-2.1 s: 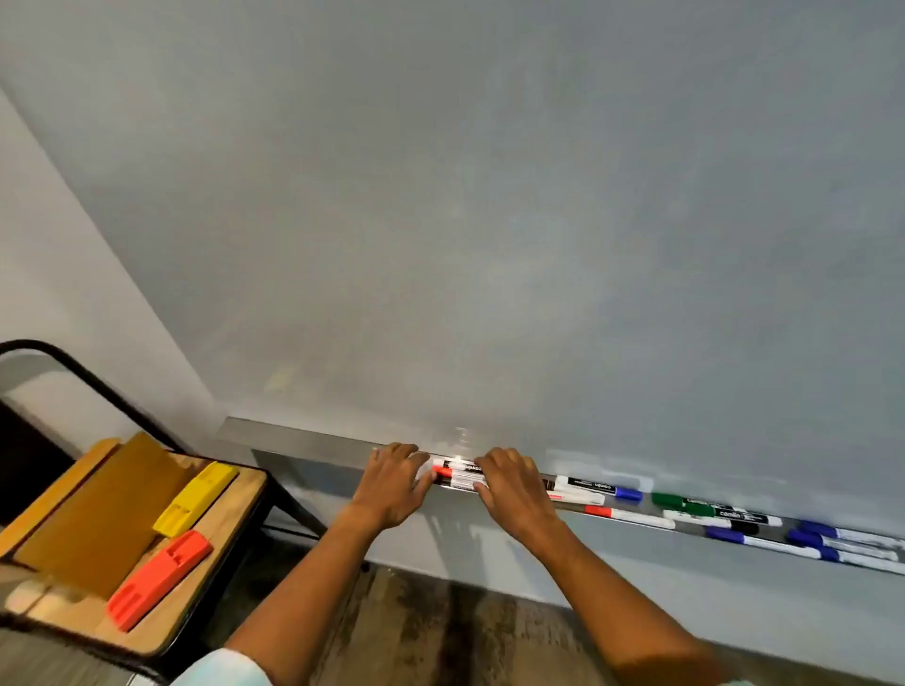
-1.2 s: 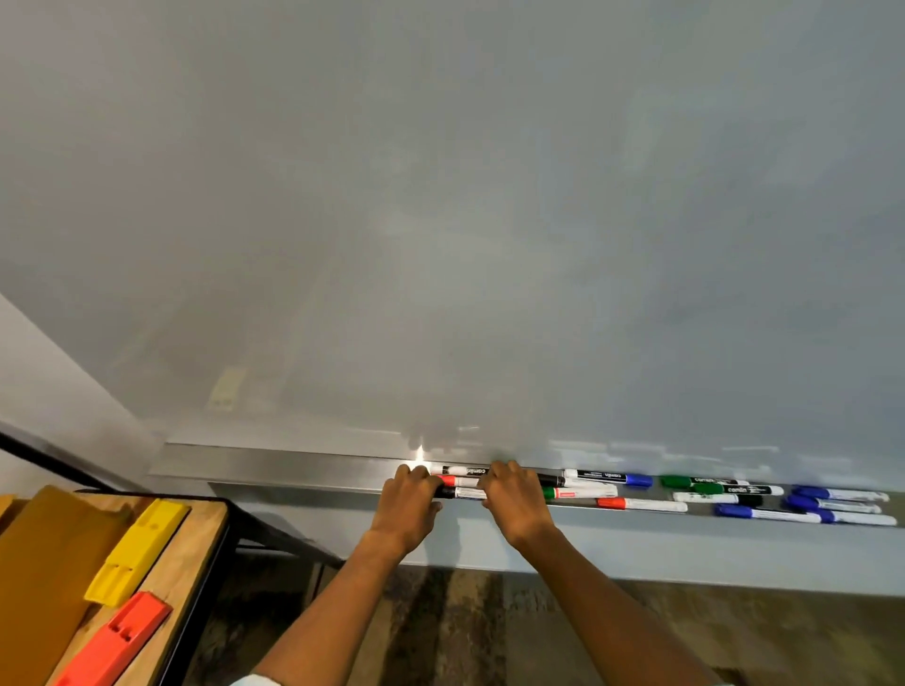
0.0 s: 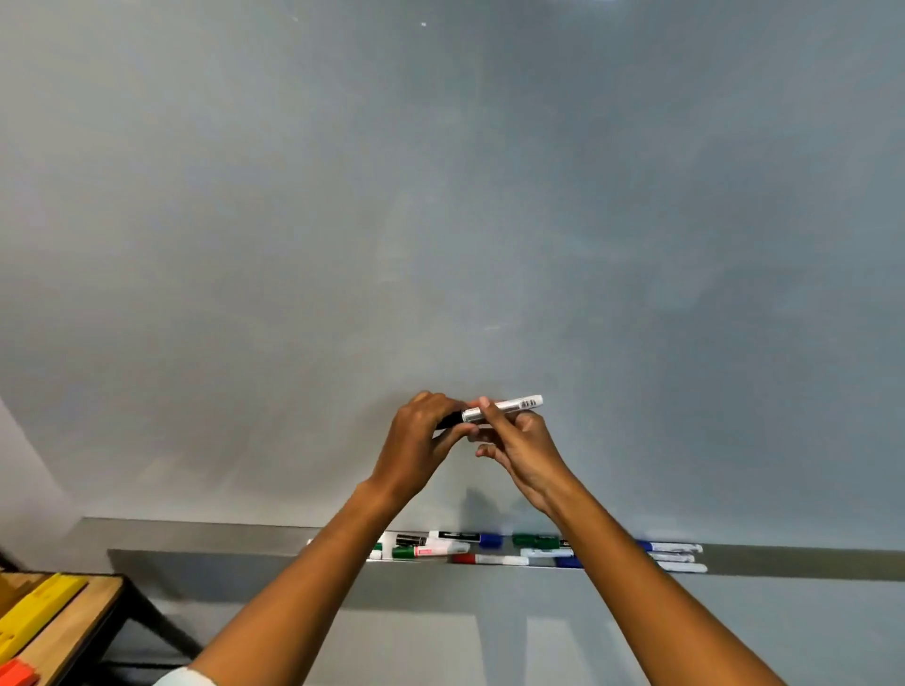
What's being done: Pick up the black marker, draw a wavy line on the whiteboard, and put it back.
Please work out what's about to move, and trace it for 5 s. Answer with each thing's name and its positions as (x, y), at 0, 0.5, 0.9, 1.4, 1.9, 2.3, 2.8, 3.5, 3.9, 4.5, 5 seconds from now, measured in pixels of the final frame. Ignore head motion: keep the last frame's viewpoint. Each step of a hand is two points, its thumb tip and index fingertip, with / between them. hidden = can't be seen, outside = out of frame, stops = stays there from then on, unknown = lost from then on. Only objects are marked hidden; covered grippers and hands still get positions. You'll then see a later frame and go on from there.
black marker: (491, 410) (575, 373) (592, 341) (533, 293) (498, 186) (485, 70) (455, 48) (480, 49) (516, 59) (502, 109) (512, 101)
left hand: (479, 426)/(474, 412) (548, 379)/(554, 371) (554, 341)/(569, 338) (485, 298)/(516, 288) (389, 183)/(406, 152) (291, 106)/(299, 47) (307, 32)/outside (334, 48)/(337, 41) (333, 50)/(335, 29) (334, 57)/(335, 40) (394, 95)/(388, 70)
right hand: (484, 401)/(470, 410) (567, 364)/(543, 366) (583, 332)/(557, 329) (521, 281)/(501, 289) (490, 184)/(476, 173) (467, 64)/(472, 36) (442, 40)/(442, 18) (470, 36)/(474, 13) (501, 51)/(503, 26) (494, 96)/(494, 80) (494, 106)/(494, 97)

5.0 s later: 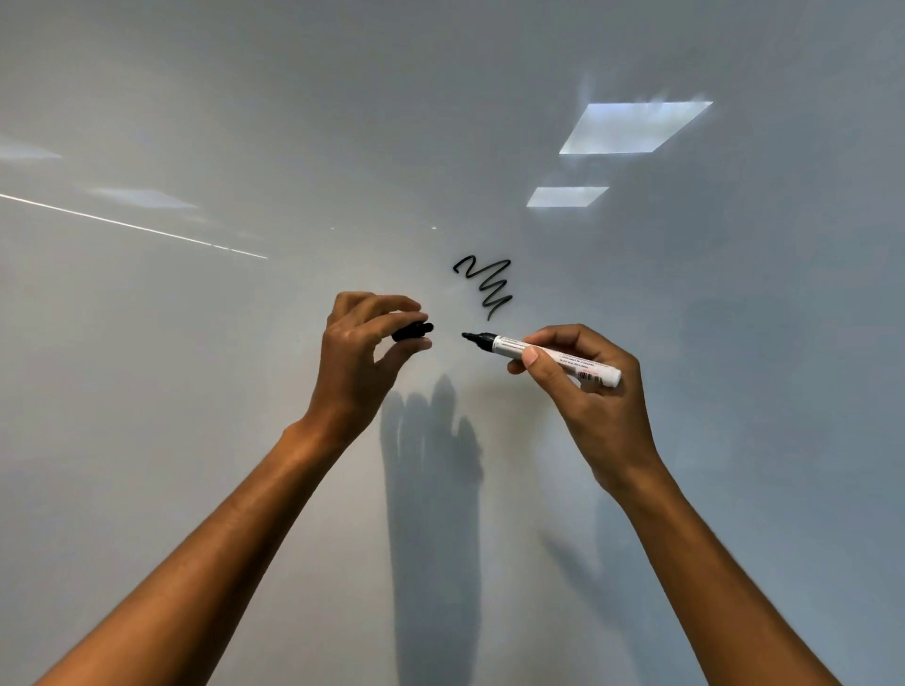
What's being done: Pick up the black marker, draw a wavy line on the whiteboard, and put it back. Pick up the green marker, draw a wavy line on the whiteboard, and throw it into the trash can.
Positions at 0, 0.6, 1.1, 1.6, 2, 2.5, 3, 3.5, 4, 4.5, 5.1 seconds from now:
black marker: (546, 358) (540, 381) (499, 405) (455, 420) (429, 445) (288, 611) outside outside outside outside outside
left hand: (426, 336)/(421, 315) (474, 378)/(476, 349) (447, 402)/(453, 391) (406, 424)/(415, 409) (397, 456)/(405, 440) (262, 624)/(268, 602) outside outside outside outside outside
right hand: (527, 357)/(524, 346) (532, 381)/(524, 367) (492, 413)/(491, 389) (450, 428)/(449, 400) (421, 457)/(419, 436) (288, 612)/(292, 591) outside outside outside outside outside

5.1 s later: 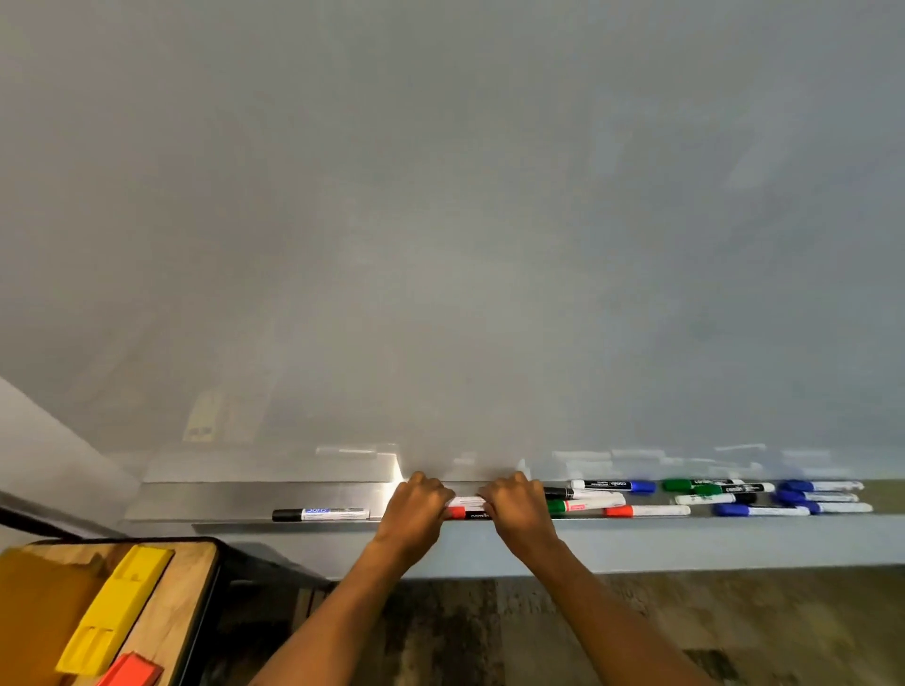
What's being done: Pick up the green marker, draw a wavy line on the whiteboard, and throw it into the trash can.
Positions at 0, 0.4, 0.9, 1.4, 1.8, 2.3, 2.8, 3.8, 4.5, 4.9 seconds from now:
green marker: (468, 501) (469, 500) (525, 436) (719, 366) outside outside outside outside outside outside
left hand: (442, 511)/(444, 501) (440, 520)/(447, 499) (502, 445)/(504, 431) (685, 406)/(679, 383) outside outside outside outside outside outside
right hand: (493, 510)/(488, 504) (504, 520)/(488, 499) (525, 447)/(529, 432) (700, 373)/(715, 360) outside outside outside unknown

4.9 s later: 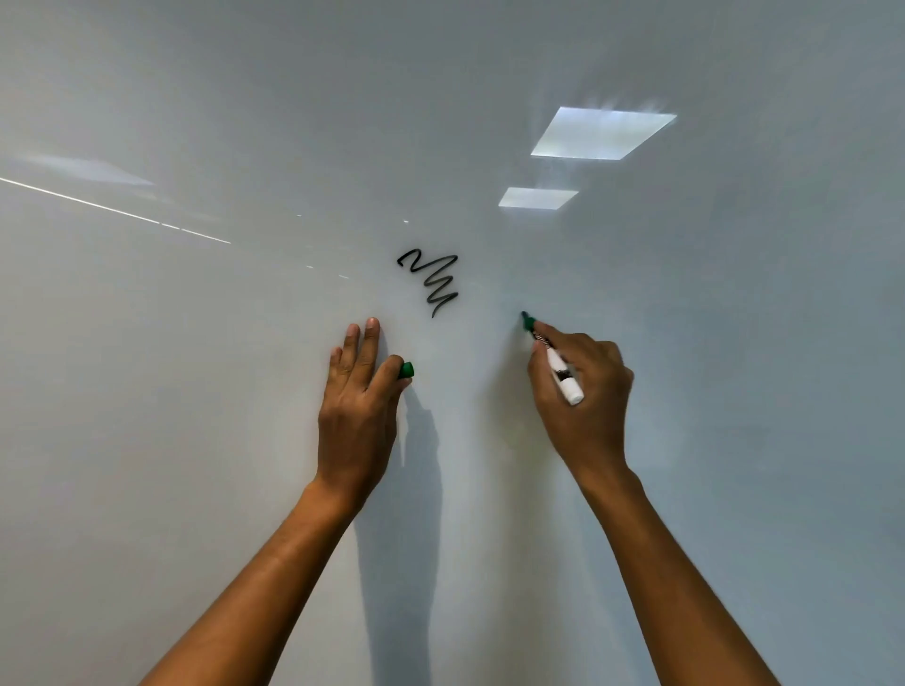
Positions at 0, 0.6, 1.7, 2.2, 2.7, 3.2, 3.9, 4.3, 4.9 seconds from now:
green marker: (553, 359) (562, 425) (567, 471) (520, 526) outside outside hidden hidden hidden
left hand: (403, 375)/(400, 371) (453, 404)/(452, 391) (497, 466)/(491, 454) (449, 533)/(450, 515) outside unknown
right hand: (547, 344)/(538, 327) (548, 407)/(534, 412) (575, 476)/(550, 455) (522, 546)/(500, 519) outside outside unknown

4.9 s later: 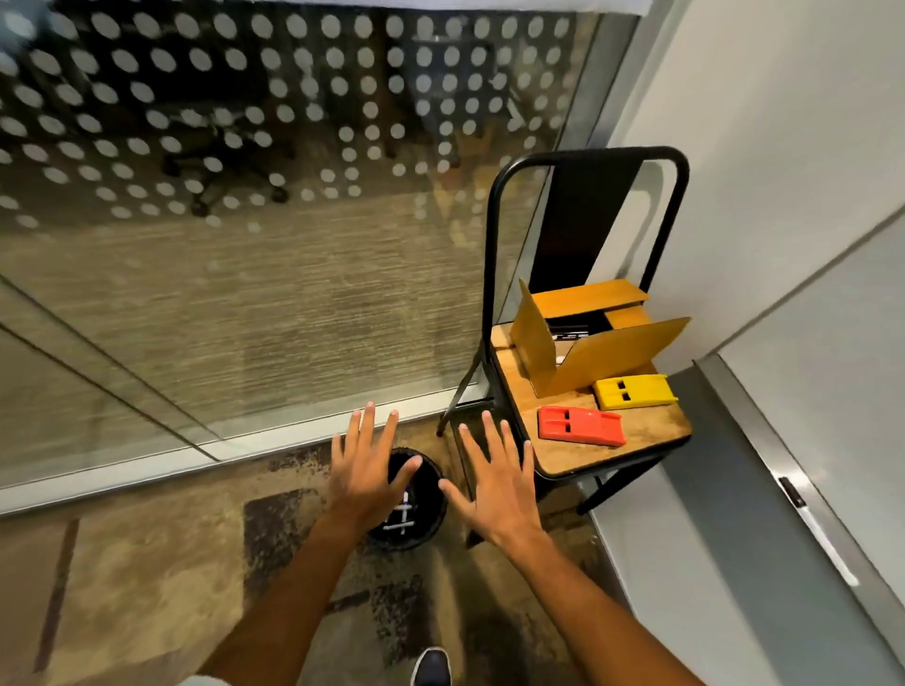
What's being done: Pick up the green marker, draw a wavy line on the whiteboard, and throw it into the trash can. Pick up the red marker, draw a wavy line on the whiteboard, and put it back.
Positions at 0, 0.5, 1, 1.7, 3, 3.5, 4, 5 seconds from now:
left hand: (418, 455)/(394, 417) (575, 484)/(549, 418) outside/(838, 574) outside unknown
right hand: (443, 477)/(465, 421) (597, 520)/(641, 465) outside outside unknown

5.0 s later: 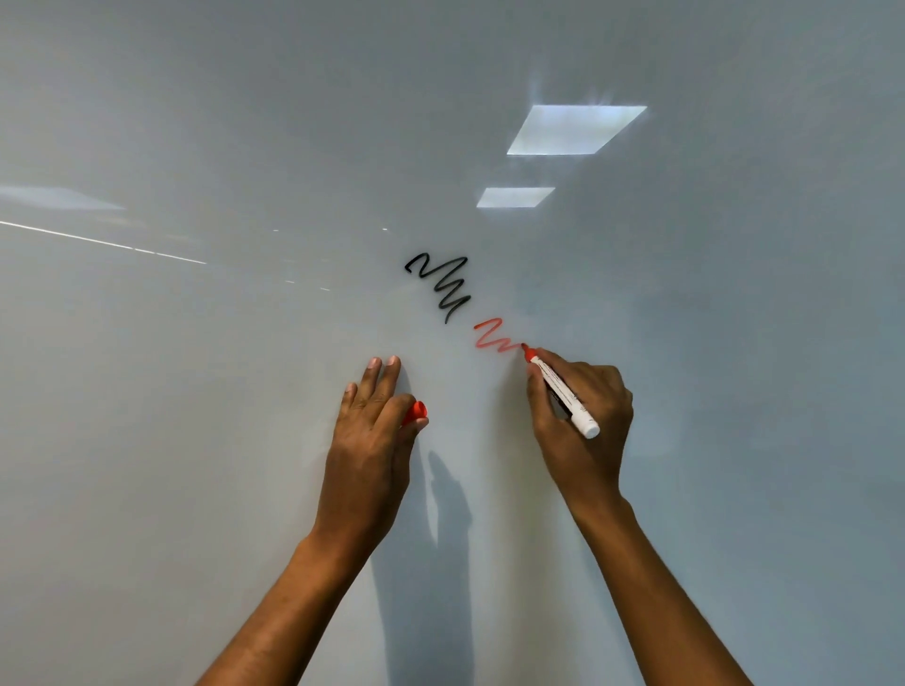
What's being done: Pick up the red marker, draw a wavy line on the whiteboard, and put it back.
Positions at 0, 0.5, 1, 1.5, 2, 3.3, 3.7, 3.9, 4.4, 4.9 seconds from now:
red marker: (561, 392) (584, 426) (482, 525) (432, 547) (391, 583) outside outside outside outside outside
left hand: (418, 417)/(415, 396) (417, 431)/(414, 417) (375, 508)/(375, 487) (356, 541)/(359, 521) (326, 586)/(327, 572) outside outside outside outside outside
right hand: (533, 366)/(531, 357) (547, 410)/(544, 405) (483, 500)/(454, 504) (451, 511)/(404, 534) (395, 547)/(357, 576) outside outside outside outside outside

